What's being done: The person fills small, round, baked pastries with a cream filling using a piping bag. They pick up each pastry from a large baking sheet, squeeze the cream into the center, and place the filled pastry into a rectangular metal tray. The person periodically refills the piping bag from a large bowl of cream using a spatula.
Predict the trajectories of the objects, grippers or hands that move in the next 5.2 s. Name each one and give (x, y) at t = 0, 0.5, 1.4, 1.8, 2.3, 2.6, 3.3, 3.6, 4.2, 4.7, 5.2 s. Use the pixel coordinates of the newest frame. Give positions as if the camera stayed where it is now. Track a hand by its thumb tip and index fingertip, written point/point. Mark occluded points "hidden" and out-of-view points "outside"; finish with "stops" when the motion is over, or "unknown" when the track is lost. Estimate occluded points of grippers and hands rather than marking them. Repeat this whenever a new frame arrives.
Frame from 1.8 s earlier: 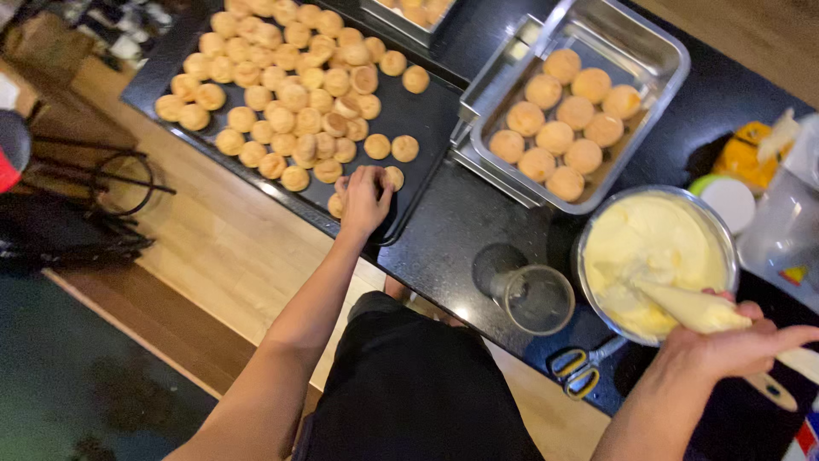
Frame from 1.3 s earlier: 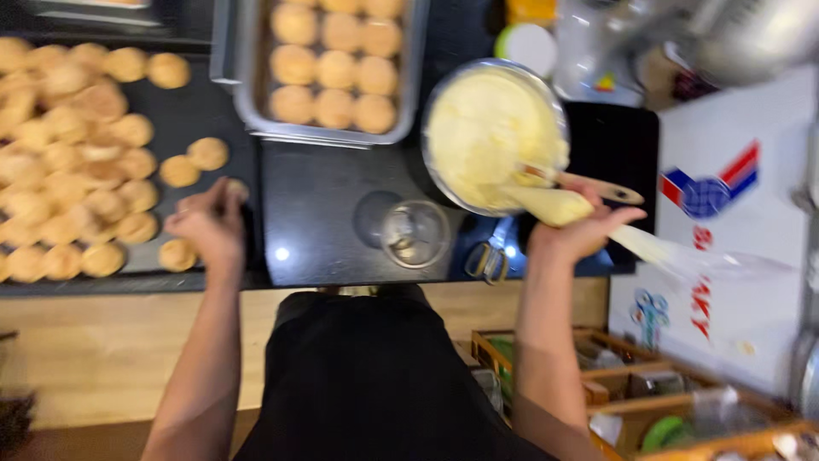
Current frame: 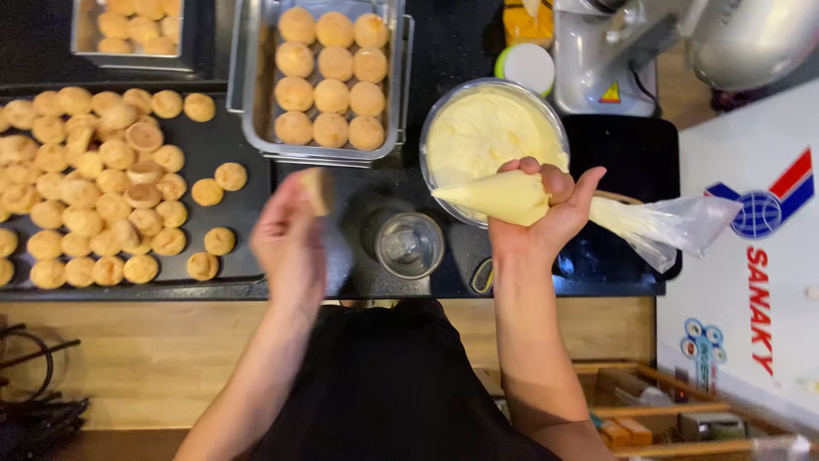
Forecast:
piping bag of cream: (531, 200) (506, 185) (536, 189) (531, 190) (535, 193) (539, 194) (559, 206) (547, 212) (549, 227) (576, 249) (569, 215)
small round pastry: (315, 191) (392, 185) (425, 185) (426, 185) (430, 186) (434, 185) (444, 186) (449, 184) (454, 188) (357, 80) (355, 3)
left hand: (306, 200)/(298, 179) (370, 195)/(382, 164) (419, 202)/(421, 166) (421, 200)/(424, 165) (425, 201)/(428, 168) (431, 199)/(432, 165) (438, 194)/(445, 175) (443, 193)/(449, 176) (451, 194)/(453, 176) (334, 83)/(344, 74) outside
right hand: (612, 177)/(561, 200) (599, 150)/(538, 195) (608, 141)/(563, 194) (593, 139)/(559, 191) (584, 145)/(561, 193) (597, 150)/(565, 195) (618, 183)/(584, 215) (601, 196)/(570, 221) (606, 221)/(566, 236) (647, 253)/(600, 263) (639, 200)/(594, 225)

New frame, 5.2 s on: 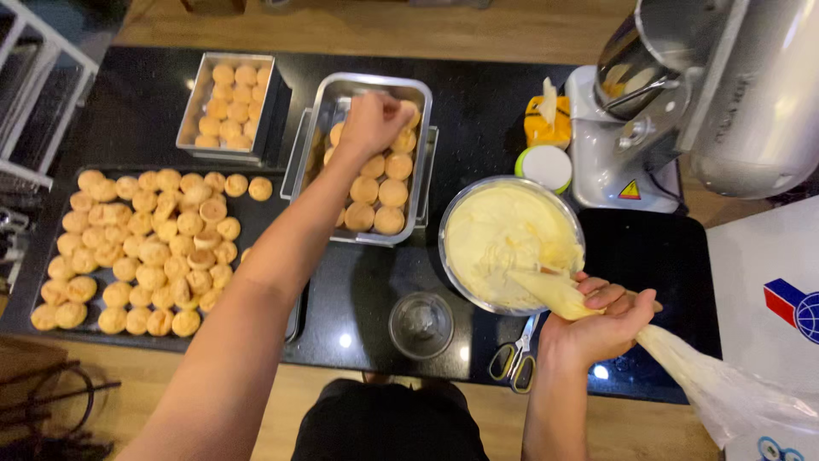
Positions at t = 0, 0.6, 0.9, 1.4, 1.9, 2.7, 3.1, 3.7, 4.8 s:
piping bag of cream: (586, 305) (475, 243) (429, 232) (423, 237) (439, 250) (495, 256) (504, 256) (526, 254) (552, 256)
small round pastry: (257, 254) (254, 248) (252, 245) (260, 256) (328, 267) (406, 262) (420, 254) (441, 256) (462, 259)
left hand: (411, 112)/(397, 105) (260, 236)/(255, 227) (261, 246)/(254, 239) (267, 256)/(265, 247) (321, 275)/(335, 248) (399, 272)/(407, 245) (411, 264)/(418, 241) (436, 266)/(437, 239) (439, 254)/(449, 241)
right hand: (656, 297)/(612, 318) (520, 204)/(502, 248) (463, 182)/(455, 231) (472, 188)/(443, 232) (501, 204)/(461, 249) (546, 205)/(527, 257) (554, 204)/(534, 253) (582, 210)/(560, 251) (616, 226)/(587, 257)

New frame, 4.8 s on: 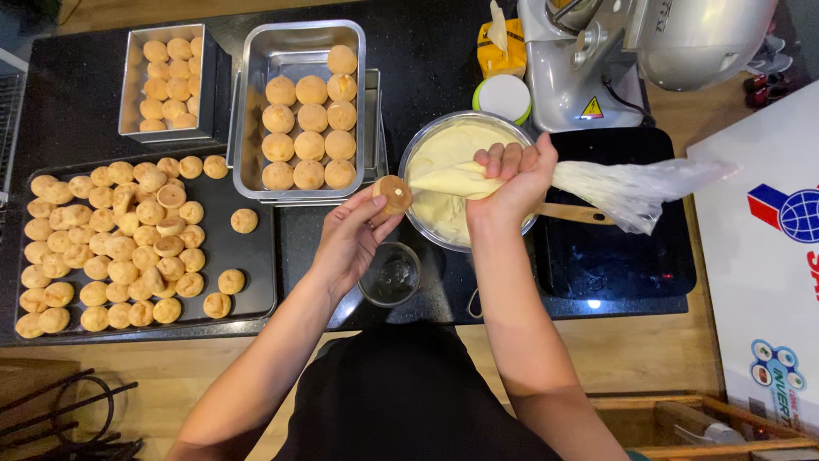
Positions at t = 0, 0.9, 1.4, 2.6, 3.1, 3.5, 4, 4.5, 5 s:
piping bag of cream: (494, 179) (533, 220) (560, 244) (563, 249) (542, 204) (514, 198) (456, 170) (379, 161) (353, 157)
small round pastry: (393, 195) (428, 200) (429, 202) (318, 107) (307, 57) (331, 71) (329, 61) stops
small round pastry: (191, 166) (191, 166) (191, 166) (191, 166) (191, 166) (191, 166) (191, 166) (183, 163) (174, 159)
left hand: (379, 198)/(390, 184) (423, 207)/(424, 186) (419, 208)/(428, 190) (299, 109)/(302, 103) (316, 73)/(302, 53) (335, 77)/(325, 59) (192, 188)/(184, 181) (199, 151)/(190, 143) (173, 160)/(164, 157)
right hand: (550, 135)/(528, 173) (588, 200)/(552, 224) (631, 238)/(585, 257) (643, 245)/(594, 259) (616, 177)/(577, 216) (585, 165)/(550, 202) (502, 118)/(486, 159) (407, 103)/(399, 154) (375, 90)/(373, 134)

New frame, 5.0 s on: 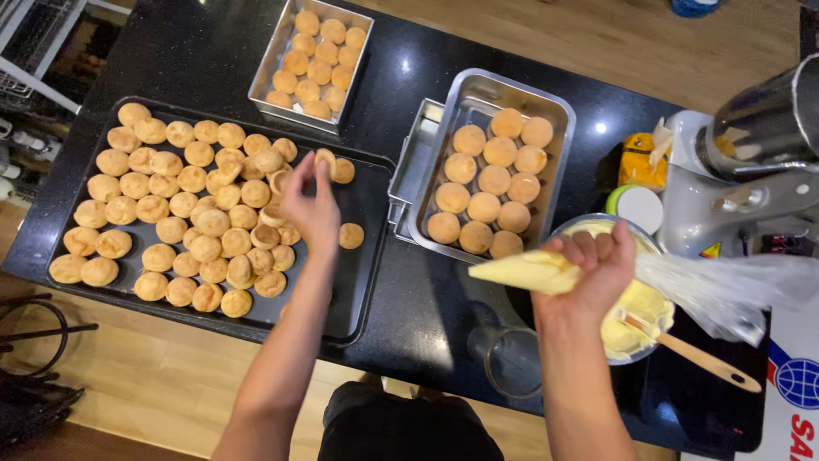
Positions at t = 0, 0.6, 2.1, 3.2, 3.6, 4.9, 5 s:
piping bag of cream: (563, 270) (644, 319) (745, 396) (742, 389) (745, 390) (755, 400) (761, 402)
small round pastry: (324, 163) (511, 290) (645, 363) (678, 353) (678, 353) (679, 361) (680, 362)
left hand: (324, 165)/(314, 157) (490, 302)/(496, 265) (651, 389)/(643, 340) (682, 378)/(678, 338) (682, 378)/(677, 338) (677, 387)/(690, 346) (678, 387)/(690, 347)
right hand: (626, 224)/(606, 265) (754, 286)/(688, 325) outside/(794, 414) outside/(782, 405) (818, 374)/(781, 404) outside/(788, 414) outside/(792, 414)

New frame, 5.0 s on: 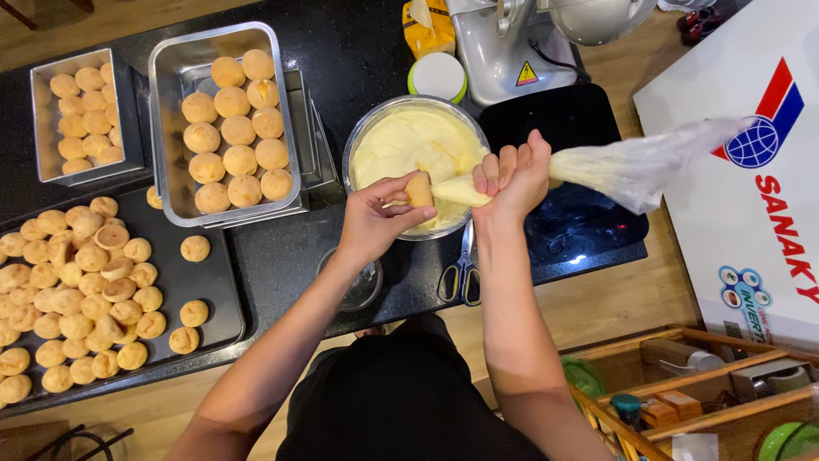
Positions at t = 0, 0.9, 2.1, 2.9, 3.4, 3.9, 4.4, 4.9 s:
piping bag of cream: (499, 183) (508, 188) (483, 206) (517, 229) (476, 214) (520, 249) (517, 227) (501, 209)
small round pastry: (420, 191) (420, 196) (403, 187) (351, 185) (383, 191) (334, 202) (234, 140) (196, 77)
left hand: (430, 213)/(422, 173) (429, 215)/(420, 178) (393, 177)/(403, 185) (333, 175)/(358, 189) (365, 185)/(381, 191) (331, 209)/(330, 192) (254, 160)/(223, 128) (196, 93)/(187, 54)
right hand: (540, 131)/(527, 178) (559, 147)/(538, 185) (540, 165)/(505, 208) (584, 207)/(540, 239) (533, 177)/(496, 217) (567, 225)/(530, 251) (580, 201)/(543, 235) (558, 175)/(522, 219)

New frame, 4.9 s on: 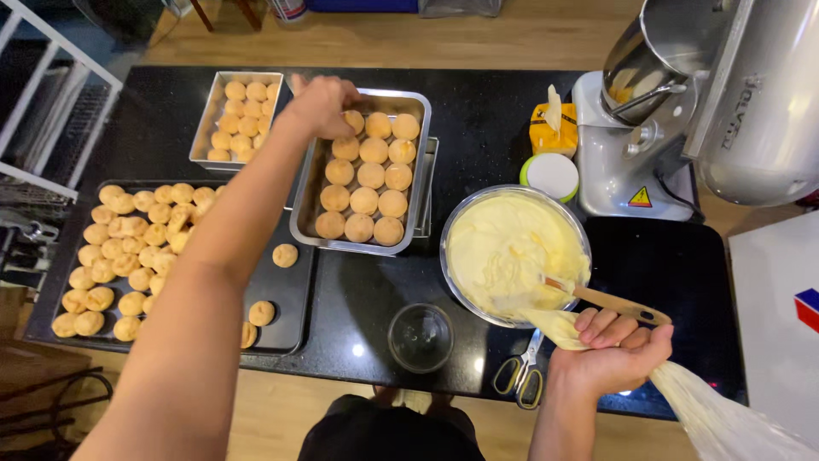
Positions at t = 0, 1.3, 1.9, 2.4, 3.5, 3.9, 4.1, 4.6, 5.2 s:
piping bag of cream: (601, 341) (504, 253) (468, 253) (421, 355) (400, 354) (398, 372) (393, 380) (390, 387) (411, 364)
deep rounded steel tray: (363, 172) (245, 114) (224, 108) hidden (188, 194) stops
small round pastry: (404, 127) (227, 101) (210, 92) hidden hidden hidden hidden hidden hidden
small round pastry: (377, 125) (225, 119) (208, 109) hidden hidden hidden hidden hidden hidden
small round pastry: (352, 122) (220, 136) (204, 127) hidden hidden hidden hidden hidden hidden
left hand: (347, 134)/(353, 103) (256, 138)/(269, 155) (251, 137)/(260, 151) (299, 293)/(299, 290) (380, 365)/(383, 349) (344, 357)/(351, 354) (331, 366)/(338, 356) (317, 390)/(319, 375) (326, 337)/(340, 343)
right hand: (673, 334)/(621, 359) (565, 229)/(529, 268) (512, 212)/(488, 259) (366, 328)/(369, 333) (420, 345)/(434, 334) (465, 371)/(477, 361) (459, 391)/(477, 370) (484, 372)/(476, 388) (501, 372)/(486, 365)

